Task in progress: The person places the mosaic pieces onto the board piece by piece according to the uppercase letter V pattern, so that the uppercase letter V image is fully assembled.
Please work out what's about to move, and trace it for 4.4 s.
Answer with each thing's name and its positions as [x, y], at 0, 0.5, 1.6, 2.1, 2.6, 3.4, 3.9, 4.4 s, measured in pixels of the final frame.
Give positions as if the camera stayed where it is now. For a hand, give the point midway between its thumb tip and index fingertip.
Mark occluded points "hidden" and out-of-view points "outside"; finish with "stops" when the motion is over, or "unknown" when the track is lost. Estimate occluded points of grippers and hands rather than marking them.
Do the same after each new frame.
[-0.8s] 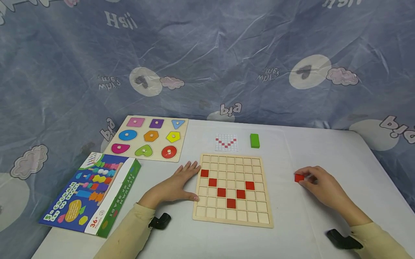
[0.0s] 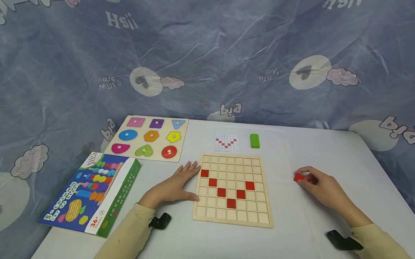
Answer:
red square mosaic tile: [298, 177] [298, 176] [283, 180] [274, 181] [266, 180] [260, 177] stops
right hand: [302, 178] [304, 177] [290, 179] [281, 179] [274, 180] [267, 177] stops

